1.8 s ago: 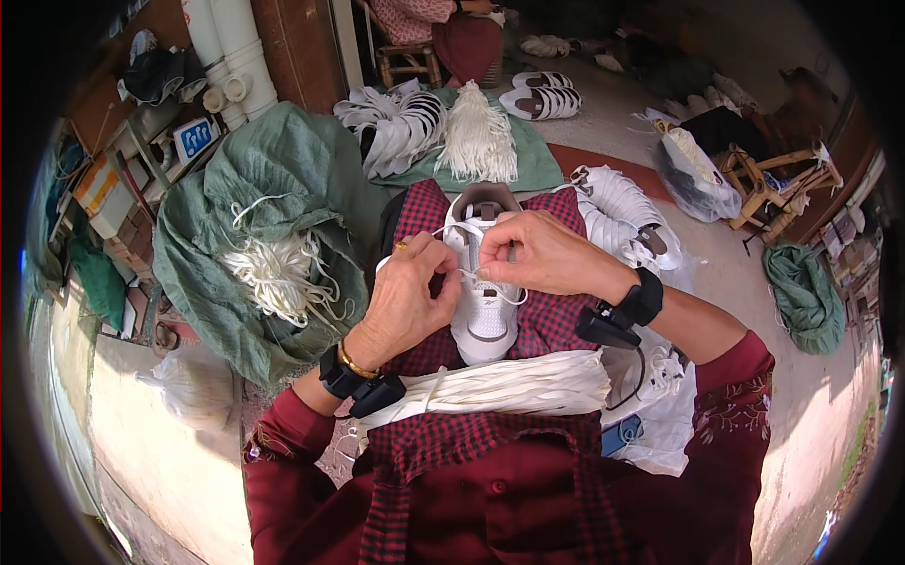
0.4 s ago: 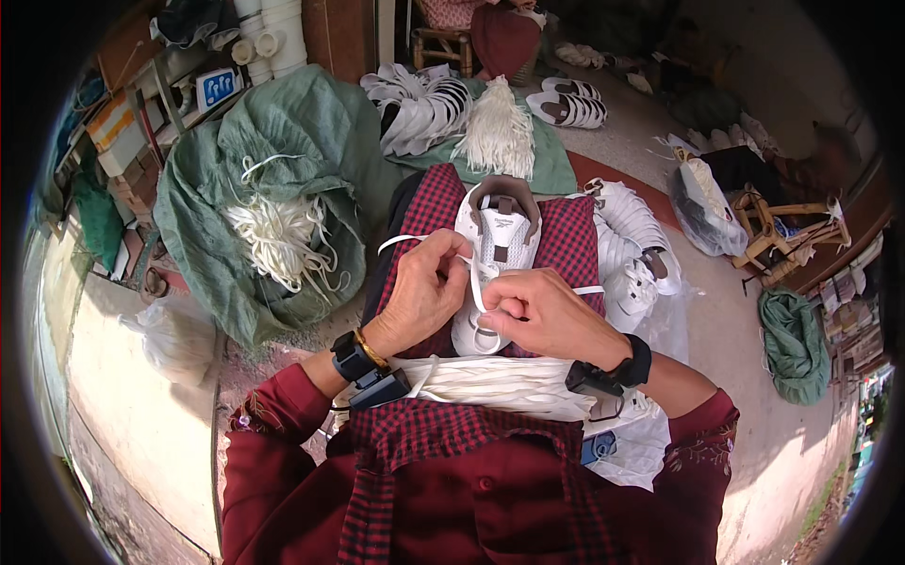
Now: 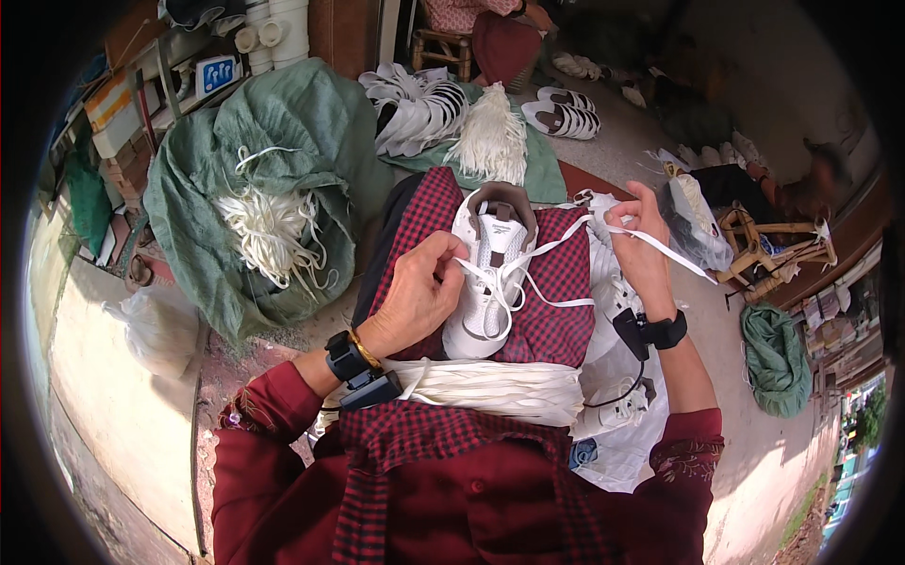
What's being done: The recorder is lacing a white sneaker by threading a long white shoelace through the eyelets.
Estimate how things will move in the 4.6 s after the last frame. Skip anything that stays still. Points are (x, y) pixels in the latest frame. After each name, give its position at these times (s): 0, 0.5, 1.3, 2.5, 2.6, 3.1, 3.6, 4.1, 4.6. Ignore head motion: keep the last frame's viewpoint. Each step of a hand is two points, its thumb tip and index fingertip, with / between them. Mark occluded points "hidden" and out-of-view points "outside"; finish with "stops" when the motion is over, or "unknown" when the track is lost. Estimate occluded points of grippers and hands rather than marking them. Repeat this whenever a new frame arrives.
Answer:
long white shoelace: (526, 258) (504, 294) (512, 288) (571, 259) (572, 260) (511, 261) (479, 267) (487, 272) (487, 270)
left hand: (454, 261)/(458, 255) (454, 258)/(455, 252) (460, 265)/(462, 257) (484, 250)/(486, 240) (491, 246)/(495, 235) (407, 152)/(405, 180) (398, 218)/(388, 217) (462, 255)/(441, 246) (449, 243)/(432, 240)
right hand: (608, 213)/(614, 191) (499, 279)/(514, 277) (512, 273)/(522, 288) (766, 188)/(764, 221) (779, 187)/(774, 221) (741, 197)/(725, 203) (518, 313)/(515, 294) (506, 290)/(542, 290) (505, 285)/(543, 291)

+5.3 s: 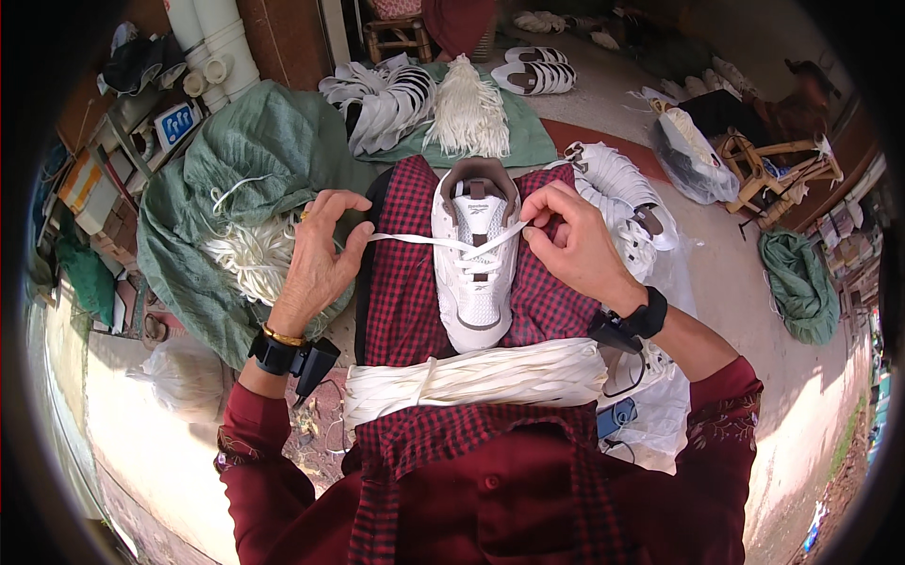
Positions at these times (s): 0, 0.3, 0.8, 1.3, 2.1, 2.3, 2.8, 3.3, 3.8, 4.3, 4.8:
left hand: (367, 224)/(361, 211) (428, 253)/(436, 236) (417, 250)/(425, 241) (203, 242)/(208, 233) (160, 280)/(156, 265) (297, 221)/(300, 204) (415, 242)/(418, 229) (430, 253)/(428, 244) (440, 251)/(434, 244) (453, 251)/(459, 239) (437, 246)/(458, 233)
right hand: (530, 230)/(532, 218) (530, 236)/(528, 220) (549, 245)/(551, 242) (670, 216)/(667, 212) (746, 205)/(744, 193) (597, 210)/(593, 197) (525, 249)/(525, 245) (522, 249)/(523, 244) (507, 253)/(518, 244) (508, 250)/(513, 238) (520, 252)/(508, 231)

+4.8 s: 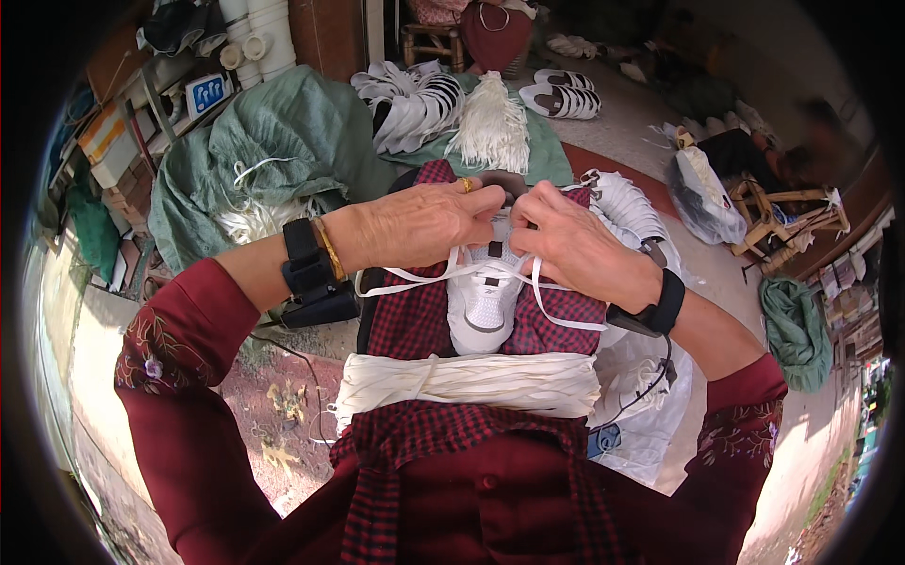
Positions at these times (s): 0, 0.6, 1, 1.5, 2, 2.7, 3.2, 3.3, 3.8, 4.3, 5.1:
long white shoelace: (488, 274) (495, 272) (510, 266) (501, 270) (491, 272) (497, 272) (496, 269) (494, 269) (471, 269) (481, 272) (462, 270)
left hand: (454, 249)/(476, 239) (462, 255)/(453, 249) (481, 251)/(479, 251) (411, 207)/(424, 208) (416, 249)/(424, 255) (421, 255)/(430, 263) (420, 261)/(427, 267) (415, 258)/(422, 263) (414, 264)/(423, 265) (411, 261)/(420, 263) (404, 258)/(415, 260)
right hand: (532, 265)/(523, 244) (519, 256)/(535, 258) (506, 110)/(493, 133) (536, 200)/(526, 204) (529, 235)/(535, 235) (527, 251)/(535, 248) (519, 251)/(526, 243) (517, 244)/(516, 233) (502, 245)/(498, 238) (528, 255)/(517, 236) (501, 248)/(504, 238)

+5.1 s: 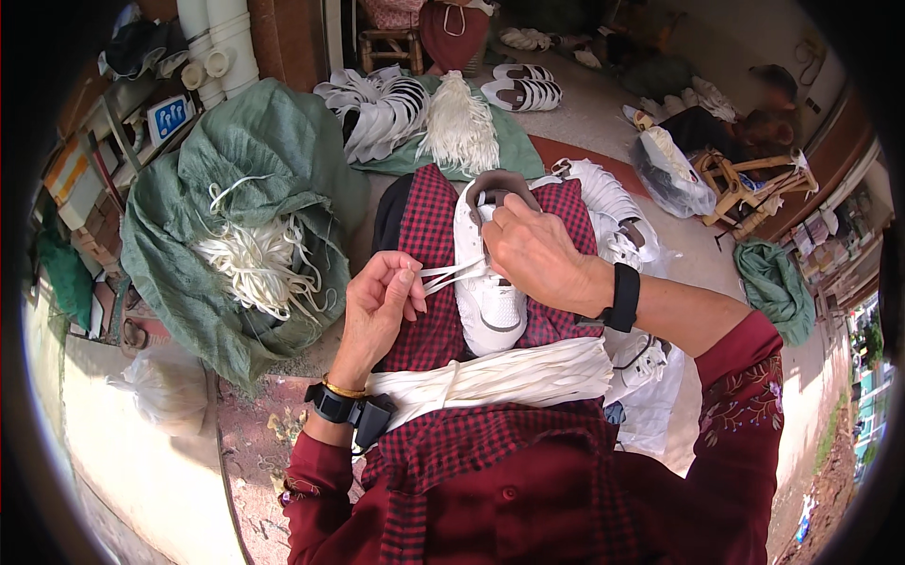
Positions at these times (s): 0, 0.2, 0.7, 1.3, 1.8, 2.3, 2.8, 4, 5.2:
long white shoelace: (467, 273) (467, 273) (489, 268) (483, 274) (483, 272) (470, 275) (471, 264) (449, 268) (468, 271)
left hand: (409, 267)/(418, 269) (408, 269)/(419, 270) (418, 267)/(423, 266) (472, 251)/(467, 242) (471, 250)/(467, 242) (459, 250)/(458, 238) (396, 222)/(394, 225) (340, 207)/(332, 210) (457, 243)/(443, 242)
right hand: (500, 247)/(503, 237) (503, 251)/(504, 241) (516, 238)/(513, 225) (507, 242)/(499, 233) (505, 243)/(500, 229) (498, 241)/(489, 233) (509, 213)/(485, 209) (535, 254)/(518, 240) (551, 262)/(526, 225)

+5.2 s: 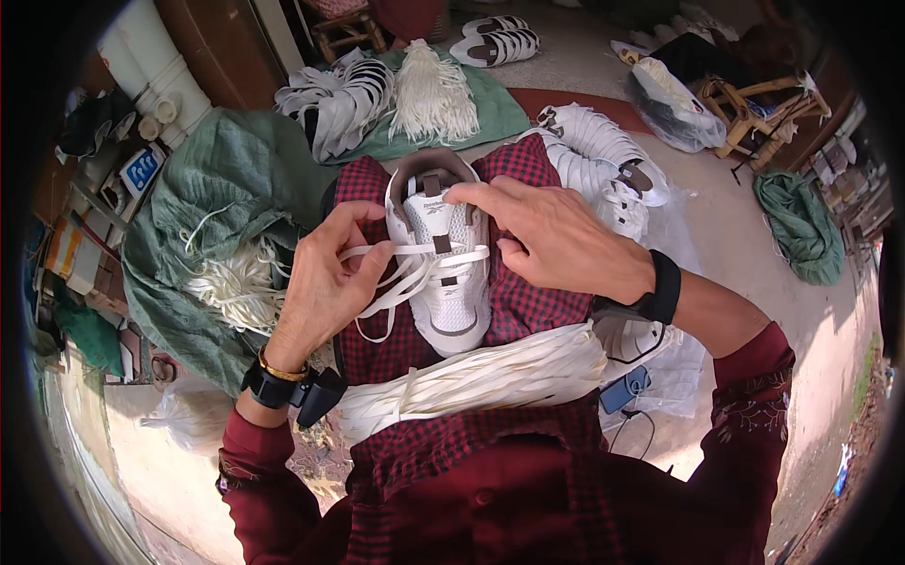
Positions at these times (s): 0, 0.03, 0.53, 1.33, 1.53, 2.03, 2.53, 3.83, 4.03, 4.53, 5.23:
long white shoelace: (410, 271) (408, 272) (403, 270) (406, 274) (415, 270) (421, 270) (408, 269) (441, 280) (414, 284) (409, 267) (410, 273)
left hand: (389, 244)/(377, 245) (388, 250)/(374, 250) (335, 243)/(327, 246) (357, 239)/(375, 219) (365, 261)/(388, 240) (381, 264)/(401, 245) (279, 269)/(308, 240) (430, 281)/(441, 260) (388, 251)/(411, 249) (325, 232)/(357, 229) (355, 249)/(377, 242)
right hand: (508, 241)/(466, 205) (505, 240)/(461, 206) (507, 237)/(475, 230) (478, 233)/(488, 235) (490, 232)/(496, 234) (476, 235)/(489, 238) (467, 234)/(486, 227) (505, 243)/(494, 234) (509, 202)/(497, 193) (489, 223)/(416, 196) (479, 189)/(467, 178)

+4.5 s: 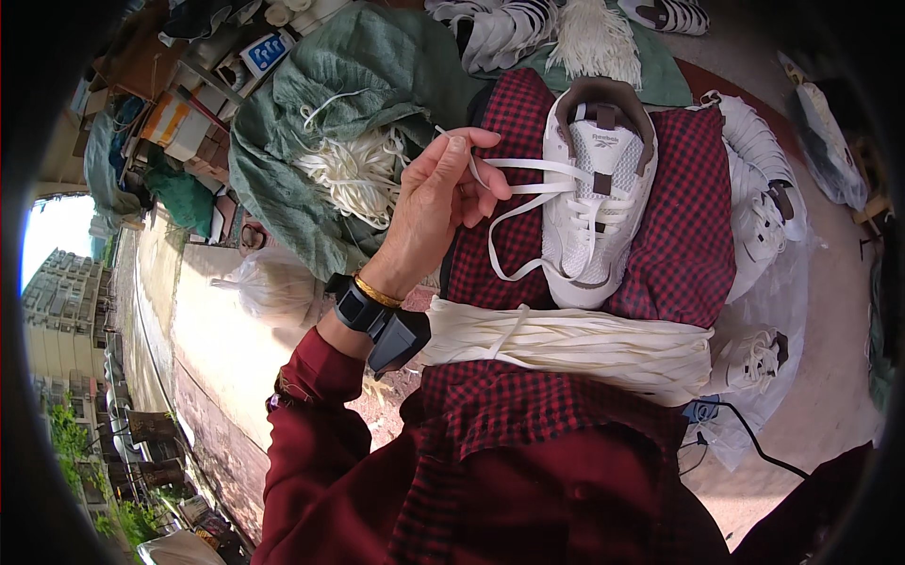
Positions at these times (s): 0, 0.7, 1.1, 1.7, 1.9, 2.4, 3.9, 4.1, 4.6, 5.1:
long white shoelace: (544, 198) (548, 204) (551, 196) (562, 207) (566, 204) (572, 204) (589, 210) (594, 209) (596, 209) (606, 206)
left hand: (458, 134)/(495, 140) (493, 157)/(518, 158) (512, 186)/(522, 181) (545, 185)/(546, 175) (546, 184)/(545, 175) (552, 186)/(550, 178) (575, 196)/(572, 190) (574, 195)/(573, 187) (577, 198)/(578, 188) (587, 190)/(584, 182)
right hand: (637, 181)/(568, 124) (647, 137)/(634, 121) (593, 139)/(583, 112) (578, 161)/(585, 152) (582, 156)/(582, 149) (586, 157)/(581, 145) (632, 178)/(603, 108) (633, 184)/(608, 131) (620, 183)/(596, 133) (640, 181)/(620, 136)

